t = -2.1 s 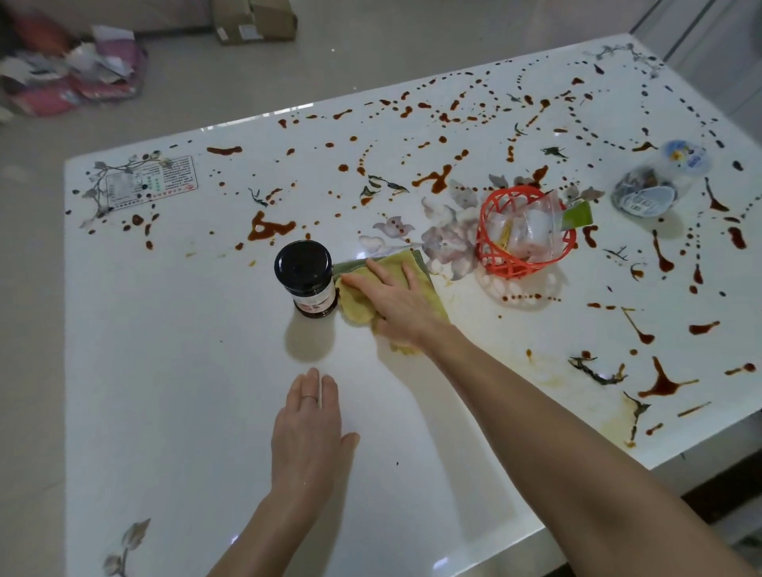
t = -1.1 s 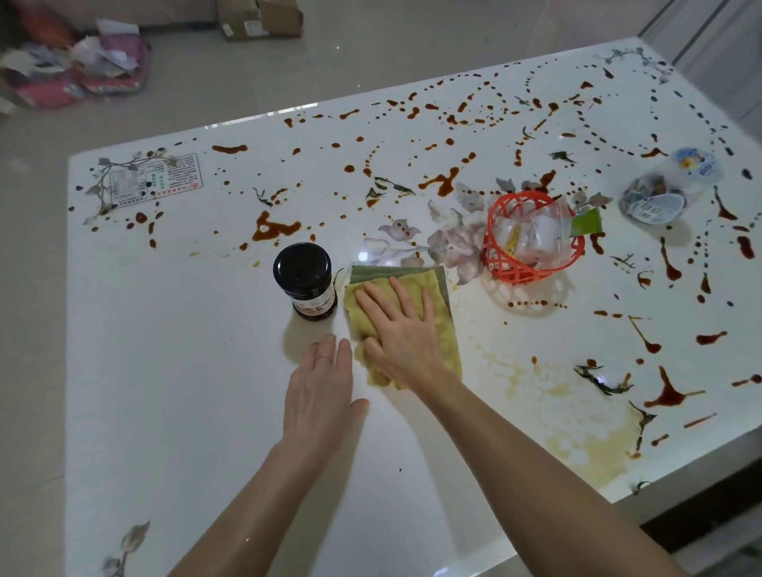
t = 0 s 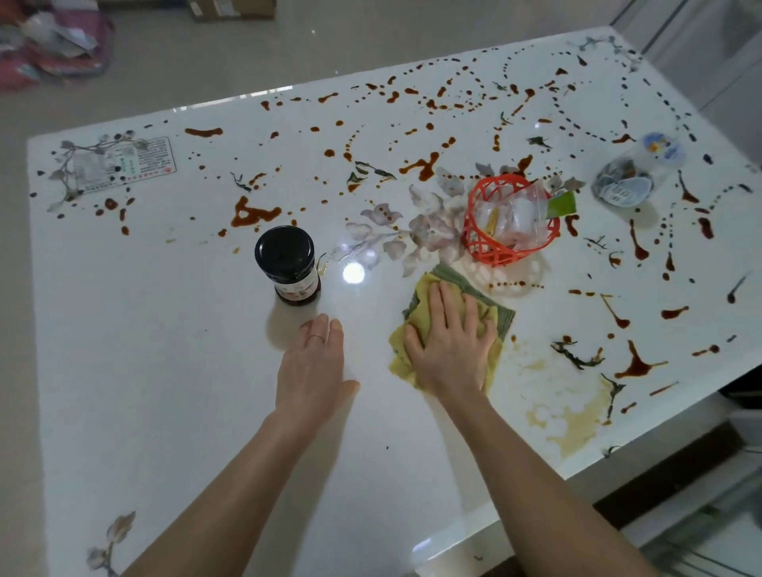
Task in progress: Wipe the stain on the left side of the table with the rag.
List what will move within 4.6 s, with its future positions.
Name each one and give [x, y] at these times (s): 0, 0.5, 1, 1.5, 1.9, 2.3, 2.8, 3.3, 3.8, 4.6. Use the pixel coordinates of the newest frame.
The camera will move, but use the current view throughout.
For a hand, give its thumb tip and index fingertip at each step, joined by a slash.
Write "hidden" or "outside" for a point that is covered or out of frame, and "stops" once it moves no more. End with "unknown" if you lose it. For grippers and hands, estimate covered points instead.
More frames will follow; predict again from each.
yellow and green rag: [452, 331] [474, 328] [468, 380] [427, 425] [459, 420] [508, 389] [515, 427] [581, 416] [622, 411] [627, 401]
left hand: [363, 372]/[334, 310] [361, 375]/[333, 313] [361, 371]/[334, 311] [329, 364]/[331, 325] [332, 398]/[329, 363] [362, 424]/[355, 387] [370, 452]/[360, 409] [424, 455]/[423, 422] [454, 447]/[456, 410] [481, 433]/[473, 374]
right hand: [412, 325]/[440, 289] [434, 313]/[465, 285] [424, 367]/[458, 331] [377, 435]/[396, 380] [413, 429]/[426, 377] [476, 377]/[468, 342] [476, 454]/[468, 401] [544, 442]/[535, 392] [598, 456]/[577, 402] [587, 423]/[584, 374]

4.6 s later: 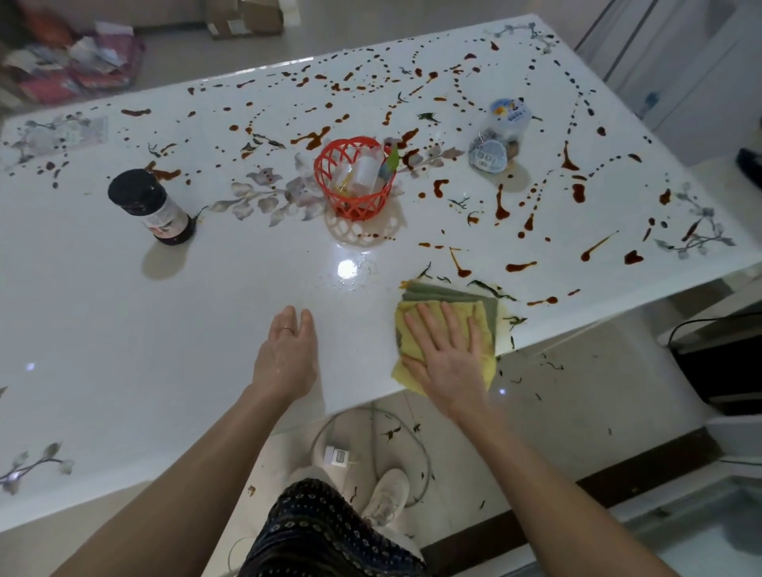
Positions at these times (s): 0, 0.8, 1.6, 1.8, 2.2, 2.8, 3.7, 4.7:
yellow and green rag: [446, 338] [426, 304] [335, 310] [303, 288] [323, 284] [310, 250] [397, 255] [405, 268]
left hand: [297, 351]/[299, 303] [293, 346]/[300, 299] [244, 316]/[246, 305] [236, 303]/[229, 301] [203, 290]/[203, 294] [237, 284]/[233, 285] [310, 269]/[313, 266] [361, 252]/[363, 256]
right hand: [404, 354]/[413, 314] [387, 315]/[393, 286] [306, 341]/[291, 307] [271, 314]/[261, 283] [279, 303]/[282, 270] [266, 254]/[282, 215] [359, 266]/[371, 240] [370, 272]/[377, 238]

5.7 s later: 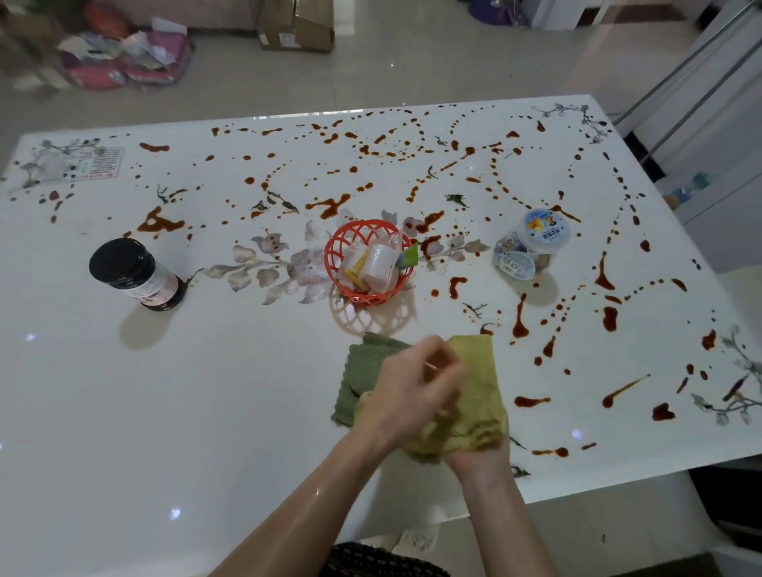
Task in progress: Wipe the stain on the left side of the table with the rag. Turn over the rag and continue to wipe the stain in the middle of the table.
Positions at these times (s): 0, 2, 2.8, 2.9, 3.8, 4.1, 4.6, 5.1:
yellow and green rag: [431, 395] [430, 369] [388, 421] [405, 393] [516, 453] [474, 458] [490, 459] [493, 456]
left hand: [464, 368]/[458, 372] [319, 349]/[333, 341] [298, 410]/[313, 392] [301, 412]/[316, 395] [348, 450]/[363, 437] [361, 470]/[376, 457] [362, 466]/[380, 455] [370, 447]/[374, 432]

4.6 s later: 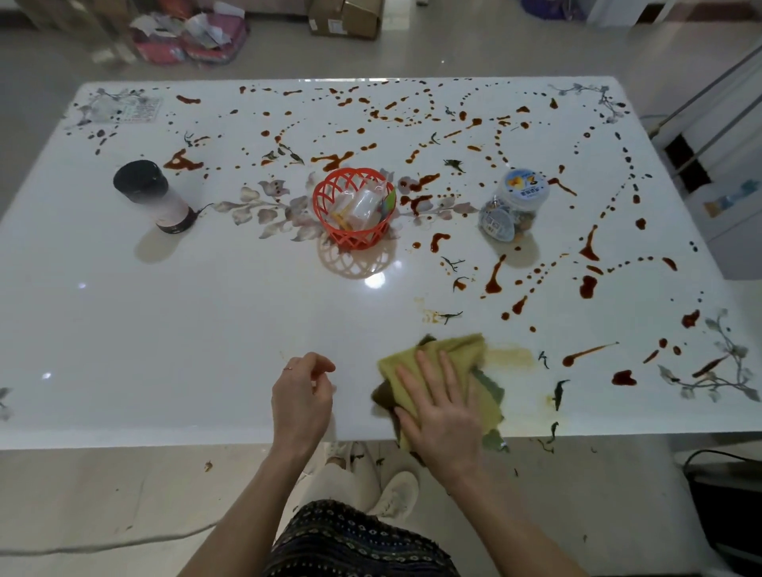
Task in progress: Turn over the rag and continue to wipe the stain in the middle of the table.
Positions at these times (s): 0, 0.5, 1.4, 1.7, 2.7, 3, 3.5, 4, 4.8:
yellow and green rag: [439, 393] [443, 392] [430, 345] [418, 339] [406, 317] [413, 278] [426, 278] [443, 244] [470, 279]
left hand: [317, 375]/[334, 368] [328, 362]/[334, 351] [320, 359]/[328, 346] [314, 353]/[323, 339] [274, 331]/[280, 328] [311, 318]/[315, 314] [339, 311]/[345, 306] [353, 311]/[357, 306] [369, 299]/[377, 276]
right hand: [396, 403]/[405, 363] [400, 385]/[416, 352] [388, 359]/[397, 320] [381, 351]/[389, 320] [360, 323]/[382, 294] [369, 270]/[386, 245] [396, 267]/[406, 250] [419, 226]/[440, 202] [446, 258]/[474, 236]

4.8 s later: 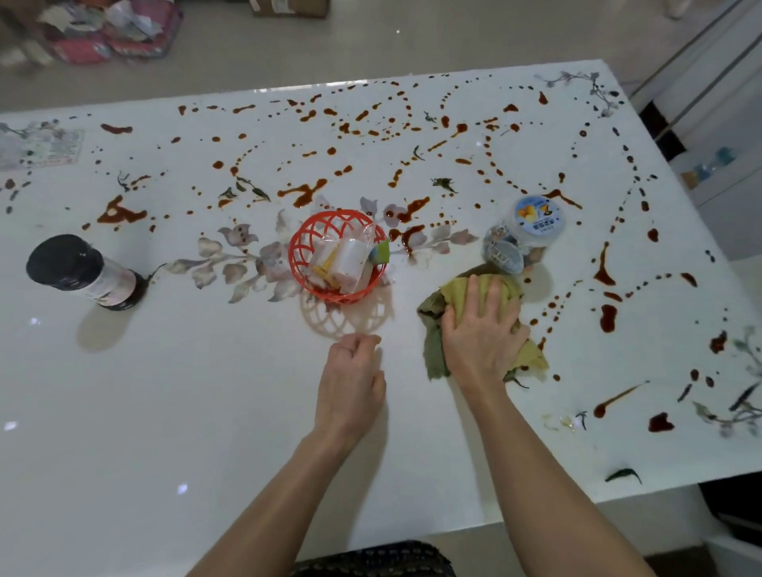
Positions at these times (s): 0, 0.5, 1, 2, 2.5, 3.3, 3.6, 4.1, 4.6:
yellow and green rag: [481, 325] [465, 366] [497, 383] [507, 426] [536, 432] [586, 447] [587, 461] [627, 452] [617, 441]
left hand: [371, 370]/[376, 340] [370, 384]/[376, 352] [385, 388]/[381, 339] [398, 391]/[383, 339] [396, 394]/[382, 341] [408, 420]/[406, 378] [446, 437]/[441, 397] [481, 448]/[445, 380] [484, 471]/[440, 389]
right hand: [452, 303]/[479, 273] [434, 351]/[452, 320] [462, 372]/[480, 339] [469, 416]/[486, 374] [497, 415]/[515, 379] [542, 452]/[552, 407] [550, 475]/[540, 432] [594, 462]/[575, 420] unknown

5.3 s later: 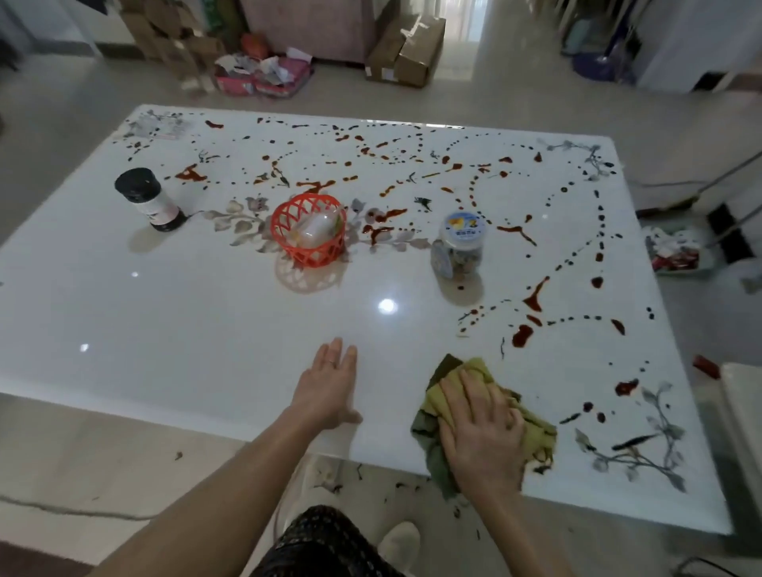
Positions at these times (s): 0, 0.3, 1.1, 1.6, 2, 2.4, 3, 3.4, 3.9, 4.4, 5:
yellow and green rag: [479, 421] [514, 429] [547, 456] [516, 400] [451, 381] [462, 344] [479, 319] [445, 321] [483, 318] [490, 342] [524, 340]
left hand: [363, 412]/[349, 338] [365, 412]/[350, 338] [366, 414]/[350, 339] [366, 413]/[353, 339] [367, 410]/[354, 337] [367, 376]/[355, 347] [376, 352]/[369, 334] [382, 344]/[379, 326] [383, 345]/[378, 327] [402, 349]/[404, 327] [434, 357]/[437, 333]
right hand: [445, 421]/[451, 387] [473, 424]/[489, 394] [502, 483]/[505, 428] [470, 409]/[490, 363] [412, 391]/[423, 347] [425, 352]/[442, 312] [445, 308]/[468, 278] [407, 311]/[433, 275] [446, 307]/[476, 293] [453, 328]/[487, 309] [489, 327]/[521, 308]

